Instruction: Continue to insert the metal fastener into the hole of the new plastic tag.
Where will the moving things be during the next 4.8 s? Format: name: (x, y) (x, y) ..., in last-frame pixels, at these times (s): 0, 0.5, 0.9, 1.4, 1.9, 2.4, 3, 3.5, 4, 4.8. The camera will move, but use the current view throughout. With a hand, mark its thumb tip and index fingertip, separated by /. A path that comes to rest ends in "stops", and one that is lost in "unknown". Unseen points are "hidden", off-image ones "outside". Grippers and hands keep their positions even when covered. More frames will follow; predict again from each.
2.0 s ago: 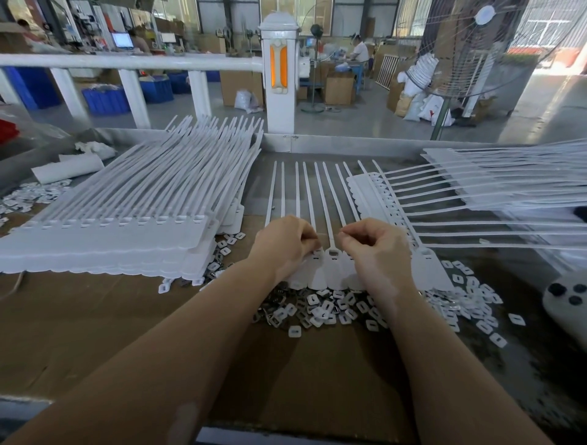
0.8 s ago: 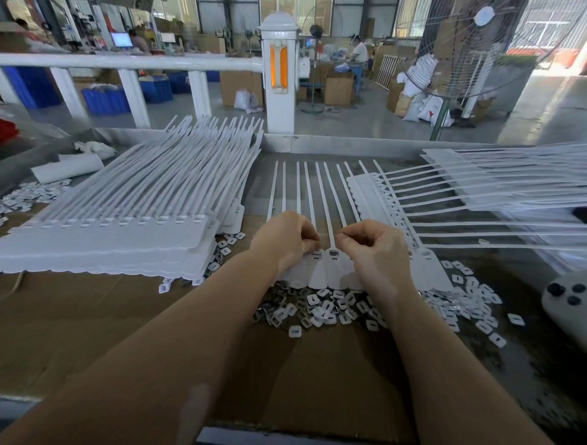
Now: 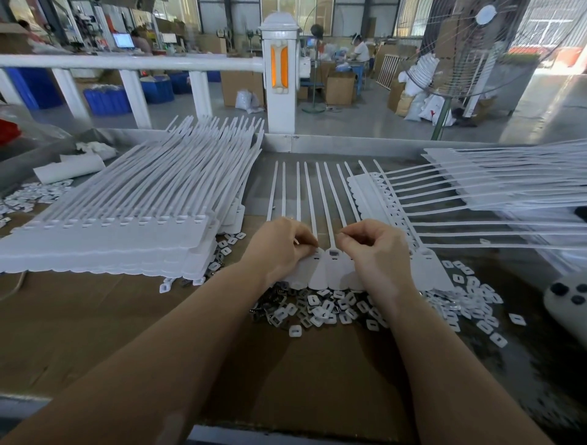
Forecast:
small metal fastener: hidden (322, 236) (325, 236) (327, 241) (314, 239) (316, 251) hidden hidden hidden hidden
left hand: (314, 242)/(321, 240) (321, 229)/(323, 232) (323, 229)/(325, 230) (328, 236)/(328, 239) (314, 232)/(316, 234) (316, 244)/(319, 243) (315, 239)/(323, 240) (316, 247)/(314, 245) (313, 247)/(314, 247) (289, 244)/(309, 248)
right hand: (337, 232)/(336, 231) (331, 236)/(326, 235) (332, 232)/(327, 235) (330, 232)/(327, 240) (334, 230)/(330, 232) (333, 236)/(331, 238) (336, 236)/(336, 237) (334, 236)/(334, 238) (347, 228)/(346, 226) (351, 227)/(349, 227)

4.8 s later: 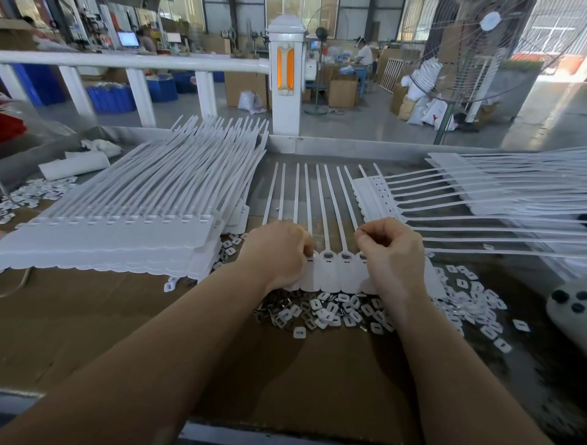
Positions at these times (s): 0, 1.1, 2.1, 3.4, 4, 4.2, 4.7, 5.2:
small metal fastener: hidden hidden hidden hidden hidden hidden (363, 298) (334, 250)
left hand: (294, 245)/(314, 249) (332, 248)/(338, 249) (331, 244)/(334, 246) (318, 244)/(330, 242) (321, 244)/(332, 248) (325, 251)/(335, 253) (368, 304)/(367, 296) (333, 250)/(336, 248)

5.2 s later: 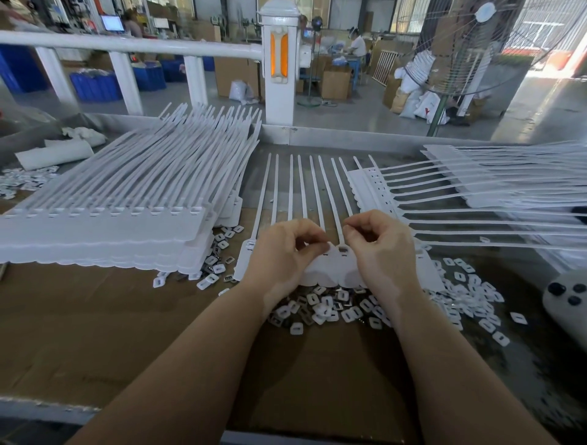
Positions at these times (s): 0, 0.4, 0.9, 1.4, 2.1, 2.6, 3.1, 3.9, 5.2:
small metal fastener: (330, 244) (325, 237) (342, 247) (341, 249) stops
small metal fastener: hidden hidden hidden hidden hidden hidden (366, 303) (328, 235) (356, 249)
left hand: (329, 245)/(333, 242) (324, 239)/(327, 236) (320, 245)/(324, 246) (321, 247)/(325, 247) (321, 247)/(324, 248) (345, 261)/(348, 260) (370, 299)/(370, 296) (325, 227)/(327, 232) (327, 250)/(326, 241)
right hand: (344, 225)/(340, 222) (328, 234)/(321, 232) (350, 238)/(345, 236) (350, 239)/(345, 237) (349, 245)/(338, 246) (390, 236)/(368, 223) (388, 236)/(365, 225) (327, 236)/(323, 231) (363, 236)/(358, 236)

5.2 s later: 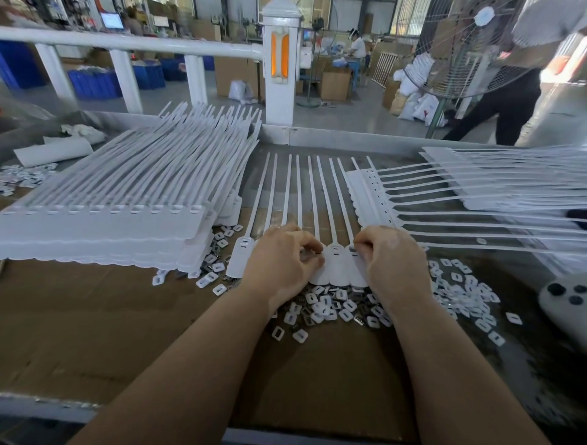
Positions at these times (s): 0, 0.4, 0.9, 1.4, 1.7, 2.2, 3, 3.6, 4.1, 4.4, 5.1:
small metal fastener: hidden hidden hidden hidden hidden (372, 295) (329, 238) (367, 243) (363, 248) stops
left hand: (326, 249)/(324, 241) (325, 250)/(324, 243) (325, 250)/(324, 243) (328, 251)/(327, 245) (358, 272)/(362, 270) (372, 293)/(371, 288) (327, 223)/(331, 237) (335, 255)/(336, 246) (335, 255)/(336, 245) (335, 255)/(335, 245) (335, 257)/(339, 252)
right hand: (362, 236)/(356, 236) (360, 238)/(352, 238) (364, 241)/(346, 237) (400, 241)/(375, 224) (403, 238)/(379, 221) (403, 240)/(378, 224) (335, 235)/(330, 232) (377, 231)/(368, 231) (374, 240)/(362, 234) (379, 245)/(360, 238) (403, 246)/(381, 224)

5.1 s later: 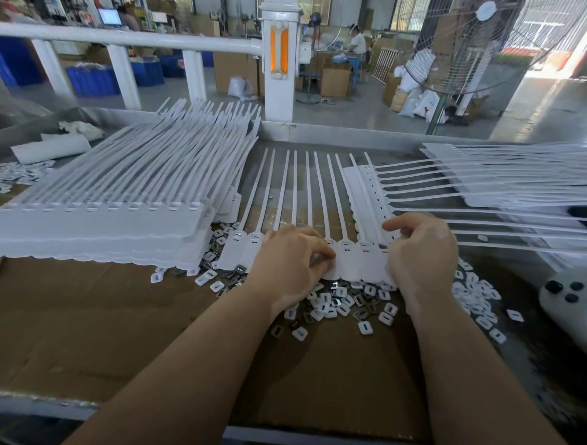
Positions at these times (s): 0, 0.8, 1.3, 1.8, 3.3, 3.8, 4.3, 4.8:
small metal fastener: hidden (371, 277) (333, 233) (331, 234) (384, 244) hidden hidden hidden
left hand: (336, 254)/(340, 249) (375, 270)/(375, 269) (329, 222)/(332, 231) (328, 221)/(336, 232) (335, 250)/(340, 240) stops
right hand: (404, 244)/(383, 221) (407, 237)/(383, 219) (342, 235)/(331, 224) (335, 233)/(327, 228) (395, 236)/(385, 232) (398, 243)/(382, 235) (400, 243)/(387, 232) (395, 248)/(377, 241)

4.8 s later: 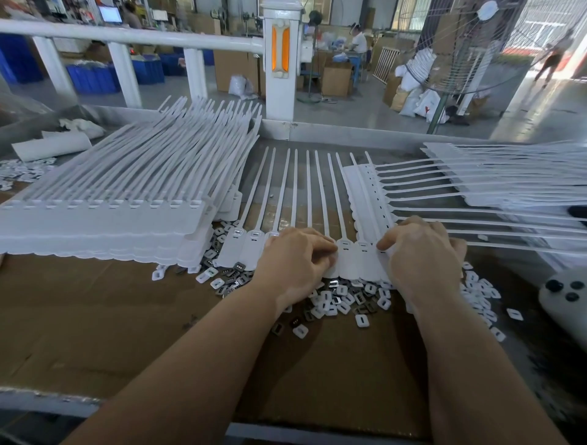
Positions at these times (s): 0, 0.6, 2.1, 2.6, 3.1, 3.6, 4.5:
strip of white plastic seal tags: (341, 255) (327, 254) (327, 254) (327, 254) (327, 254) (327, 254) (341, 257)
small metal fastener: (362, 320) (361, 328) (332, 235) (333, 233) (398, 241) (403, 243) (403, 244)
left hand: (336, 250)/(341, 240) (370, 320)/(378, 309) (334, 232)/(327, 224) (329, 229)/(330, 223) (333, 237)/(337, 234) (336, 244)/(340, 240) (337, 245)/(341, 242)
right hand: (395, 247)/(378, 240) (408, 238)/(393, 223) (347, 232)/(339, 225) (340, 228)/(338, 227) (403, 231)/(399, 228) (410, 243)/(404, 234) (411, 241)/(407, 235)

